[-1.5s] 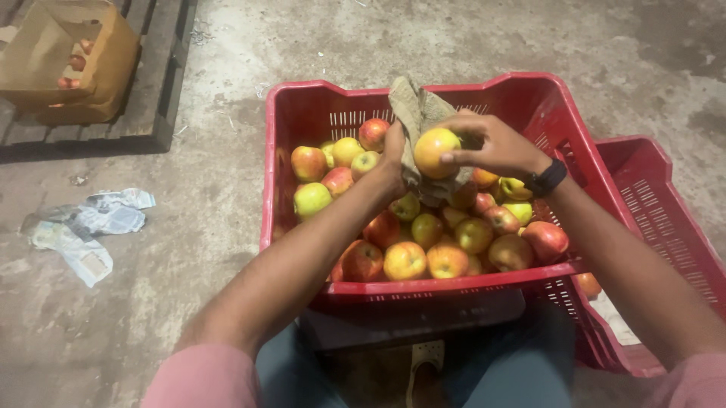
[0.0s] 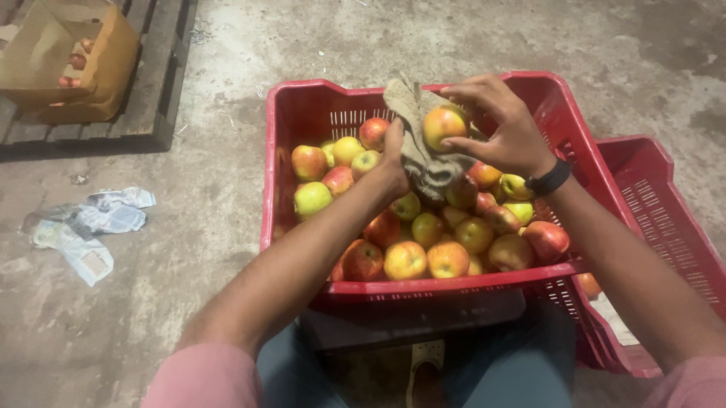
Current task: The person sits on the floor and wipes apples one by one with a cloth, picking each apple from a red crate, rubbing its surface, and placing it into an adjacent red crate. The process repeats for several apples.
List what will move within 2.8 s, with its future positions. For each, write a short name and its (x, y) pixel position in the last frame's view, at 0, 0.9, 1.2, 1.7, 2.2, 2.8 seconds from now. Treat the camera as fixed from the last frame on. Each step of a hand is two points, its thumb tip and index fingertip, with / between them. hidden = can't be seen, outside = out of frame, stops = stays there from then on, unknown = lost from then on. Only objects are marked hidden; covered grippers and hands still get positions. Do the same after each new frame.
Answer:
yellow-red apple: (444, 128) (445, 113) (440, 127) (444, 125) (440, 125) (430, 109)
left hand: (412, 112)/(451, 114) (414, 100)/(448, 109) (423, 101)/(452, 112) (428, 100)/(451, 112) (417, 95)/(453, 109) (416, 91)/(441, 105)
right hand: (445, 145)/(447, 93) (443, 143)/(445, 95) (441, 148)/(439, 102) (448, 143)/(448, 97) (444, 151)/(447, 108) (548, 234)/(553, 217)

